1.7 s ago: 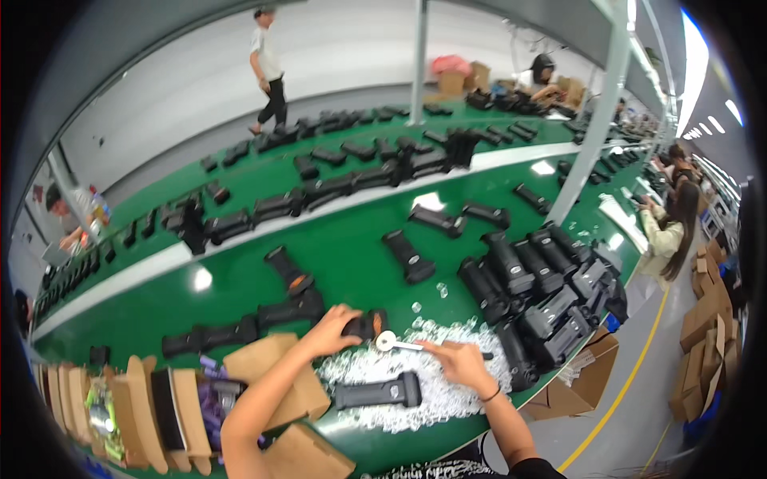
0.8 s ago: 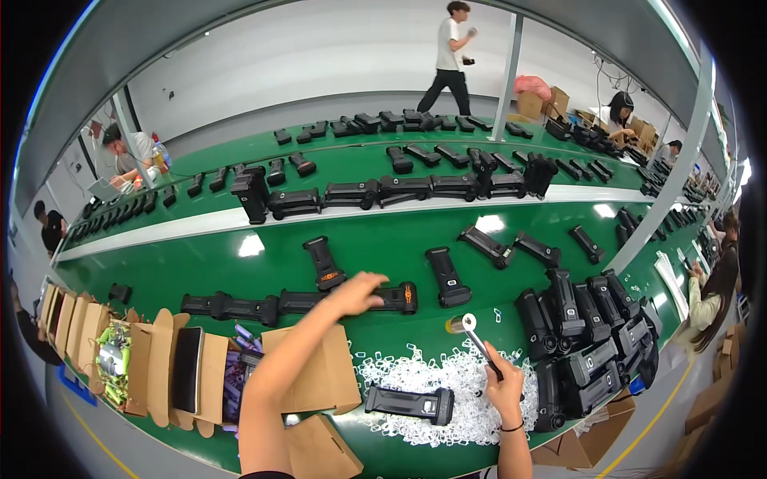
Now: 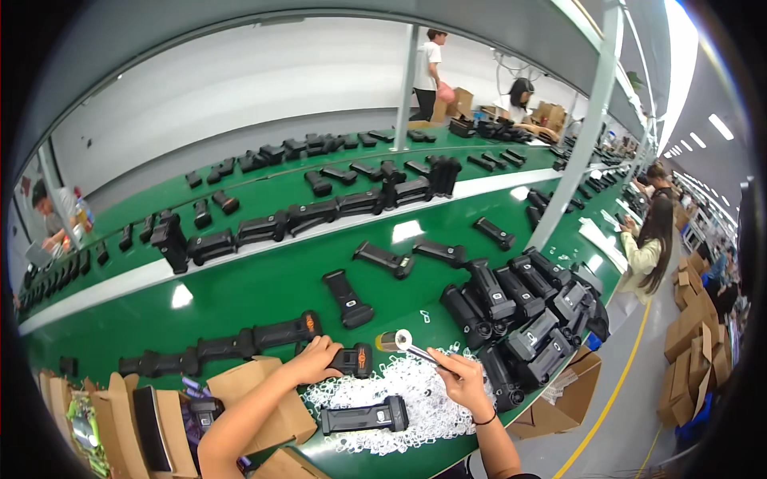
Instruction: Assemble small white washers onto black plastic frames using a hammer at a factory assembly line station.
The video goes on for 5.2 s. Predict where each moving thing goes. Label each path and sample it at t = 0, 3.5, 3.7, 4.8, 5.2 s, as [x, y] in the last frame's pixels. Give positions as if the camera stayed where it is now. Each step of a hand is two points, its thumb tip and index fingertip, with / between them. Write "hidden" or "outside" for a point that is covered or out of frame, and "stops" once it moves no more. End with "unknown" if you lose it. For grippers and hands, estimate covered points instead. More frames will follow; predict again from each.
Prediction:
hammer with yellow tip: [425, 356] [445, 352] [438, 358] [406, 351] [433, 356]
black frame with orange insert: [338, 358] [177, 358] stops
black frame with green insert: [383, 259] [383, 259] [306, 280] [356, 347] [367, 317]
left hand: [341, 378]/[344, 348] [312, 319]/[319, 293] [288, 297]/[305, 278] [350, 362]/[351, 331] [339, 333]/[341, 307]
right hand: [440, 368]/[431, 348] [462, 371]/[452, 348] [457, 375]/[448, 352] [425, 366]/[409, 344] [450, 375]/[441, 352]

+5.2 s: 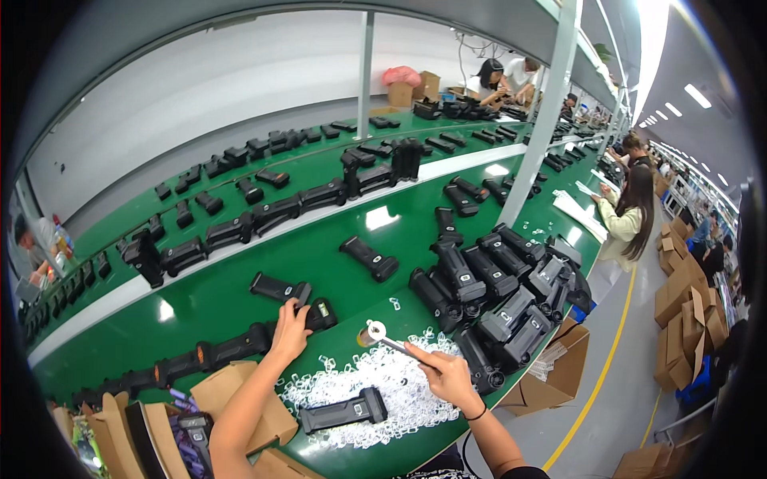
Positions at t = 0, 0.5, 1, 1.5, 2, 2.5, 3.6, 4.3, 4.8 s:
hammer with yellow tip: [401, 348] [419, 361] [380, 357] [382, 342] [405, 350] [408, 358] [382, 341] [413, 354] [412, 373]
black frame with green insert: [304, 321] [231, 351] stops
black plastic frame: [279, 289] [280, 287] [304, 354] [310, 356] [325, 339] [190, 372] stops
black plastic frame: [368, 259] [368, 259] [368, 259] [368, 259] [368, 259] [368, 259] [312, 355] [318, 332] [242, 350]
left hand: [311, 333]/[309, 307] [288, 303]/[288, 270] [328, 360]/[327, 338] [316, 340]/[315, 340] [337, 354]/[336, 324] [297, 316]/[301, 292] [328, 360]/[326, 352] [321, 343]/[321, 315] [346, 432]/[347, 399]
right hand: [422, 366]/[408, 344] [438, 382]/[424, 360] [412, 369]/[384, 356] [403, 355]/[384, 335] [425, 369]/[410, 346] [427, 375]/[412, 354] [399, 358]/[387, 336] [432, 373]/[419, 352] [436, 387]/[418, 369]

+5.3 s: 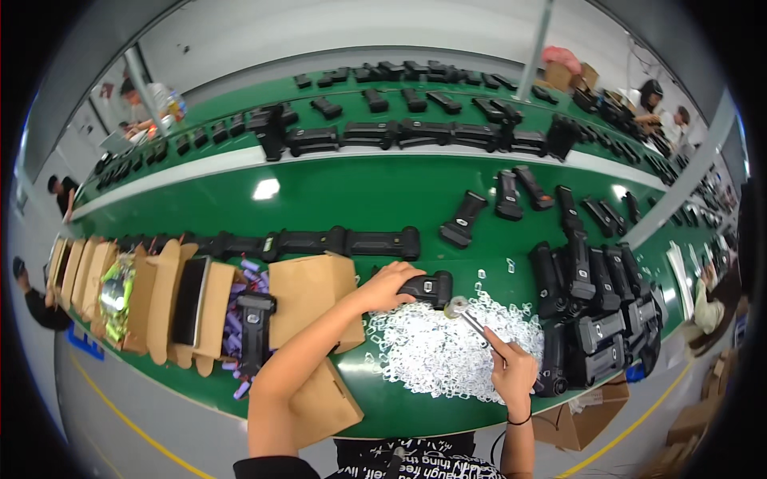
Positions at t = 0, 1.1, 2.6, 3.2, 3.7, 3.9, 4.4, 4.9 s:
hammer with yellow tip: [477, 327] [489, 295] [492, 280] [508, 308] [480, 283] [480, 288] [490, 289] [468, 292]
black plastic frame: [415, 287] [410, 286] [418, 277] [414, 285] [410, 286] [407, 290] [385, 252] [338, 248]
black plastic frame: [463, 218] [463, 218] [463, 218] [463, 218] [463, 218] [463, 218] [463, 218] [392, 190]
left hand: [411, 303]/[424, 273] [415, 304]/[433, 273] [413, 302]/[420, 270] [418, 300]/[426, 273] [420, 302]/[422, 292] [424, 297]/[423, 293] [401, 267]/[419, 234] [365, 191]/[375, 190]
right hand: [503, 357]/[496, 330] [495, 324]/[496, 296] [500, 308]/[503, 292] [507, 326]/[509, 304] [494, 309]/[488, 282] [495, 312]/[489, 285] [501, 316]/[499, 289] [485, 317]/[476, 287]

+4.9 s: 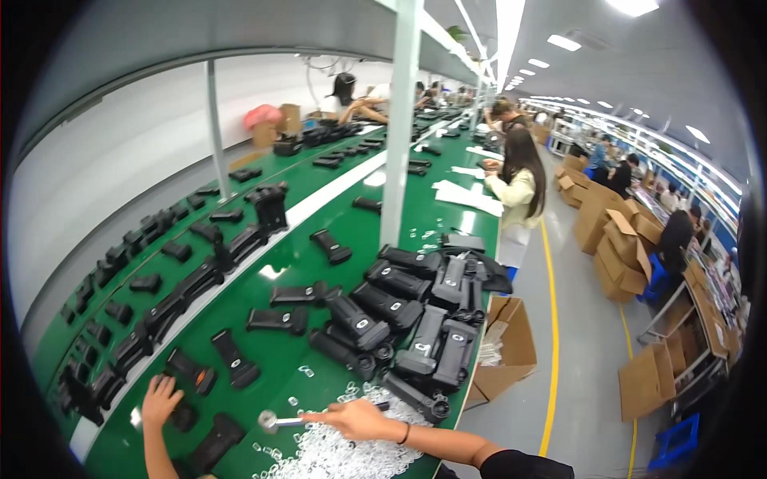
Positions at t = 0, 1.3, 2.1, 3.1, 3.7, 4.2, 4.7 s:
hammer with yellow tip: [302, 420] [295, 417] [315, 403] [335, 436] [338, 423] [342, 425] [340, 430]
black plastic frame: [175, 407] [238, 477] outside stops
black plastic frame: [235, 358] [235, 358] [235, 358] [243, 469] [249, 470] [231, 447] [191, 465]
black plastic frame: [277, 320] [277, 320] [277, 320] [277, 320] [277, 320] [277, 320] [183, 410]
left hand: [173, 400]/[178, 394] [271, 441]/[266, 441] [198, 420]/[198, 401] [292, 459]/[284, 448] [285, 450]/[280, 446] [258, 441]/[241, 421] [190, 414]/[197, 394]
right hand: [336, 421]/[302, 414] [327, 422]/[296, 414] [345, 411]/[318, 398] [371, 431]/[336, 432] [368, 425]/[338, 421] [373, 427]/[345, 421] [370, 431]/[344, 427]

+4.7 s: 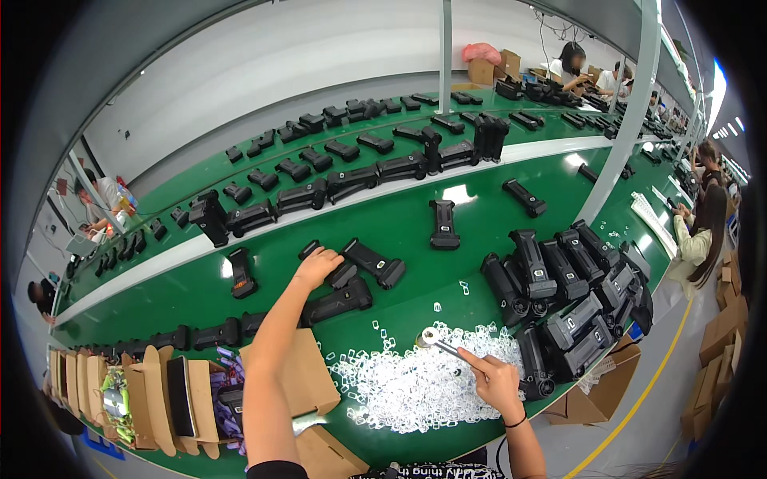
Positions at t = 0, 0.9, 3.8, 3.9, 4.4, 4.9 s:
hammer with yellow tip: [455, 352] [444, 329] [356, 413] [360, 398] [358, 363] [311, 335]
black plastic frame: [327, 263] [375, 331] [324, 309] stops
black plastic frame: [232, 405] [232, 405] outside outside outside outside
left hand: [323, 272]/[342, 258] [389, 341]/[388, 332] outside outside outside outside
right hand: [476, 369]/[462, 351] [463, 346]/[450, 326] [383, 421]/[354, 409] [384, 410]/[357, 395] [383, 370]/[353, 356] [350, 345]/[307, 328]

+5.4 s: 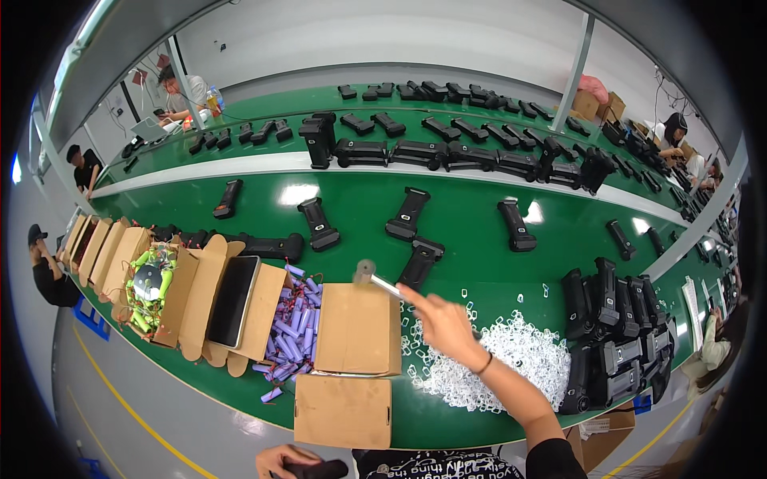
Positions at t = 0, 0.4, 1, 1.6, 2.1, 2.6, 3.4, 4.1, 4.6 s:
hammer with yellow tip: [395, 291] [350, 362] stops
black plastic frame: [418, 265] [418, 265] [418, 265] [418, 265] [418, 265] [418, 265] [418, 265] [435, 248] [417, 256]
black plastic frame: [318, 224] [318, 224] [348, 194] [370, 188] [530, 308] stops
black plastic frame: [407, 213] [407, 213] [379, 202] [384, 219] [539, 339] [558, 332] stops
black plastic frame: [516, 225] [516, 225] [516, 225] [516, 225] [516, 225] [516, 225] [467, 375] [464, 382] [464, 382]
black plastic frame: [316, 471] [313, 450] hidden hidden hidden hidden hidden hidden [314, 447]
left hand: [294, 477]/[313, 455] [290, 463]/[307, 441] [287, 465]/[327, 453] [305, 419]/[334, 419] [314, 413]/[336, 413] [304, 425]/[320, 423] [301, 459]/[308, 456] [314, 441]/[323, 430] [314, 446]/[323, 427]
right hand: [421, 316]/[401, 287] [354, 304]/[347, 282] [338, 201]/[362, 190] [370, 203]/[387, 181] [518, 323]/[534, 296] [445, 268]/[463, 247] [446, 338]/[461, 307] [431, 242]/[435, 261] [415, 271]/[428, 255]

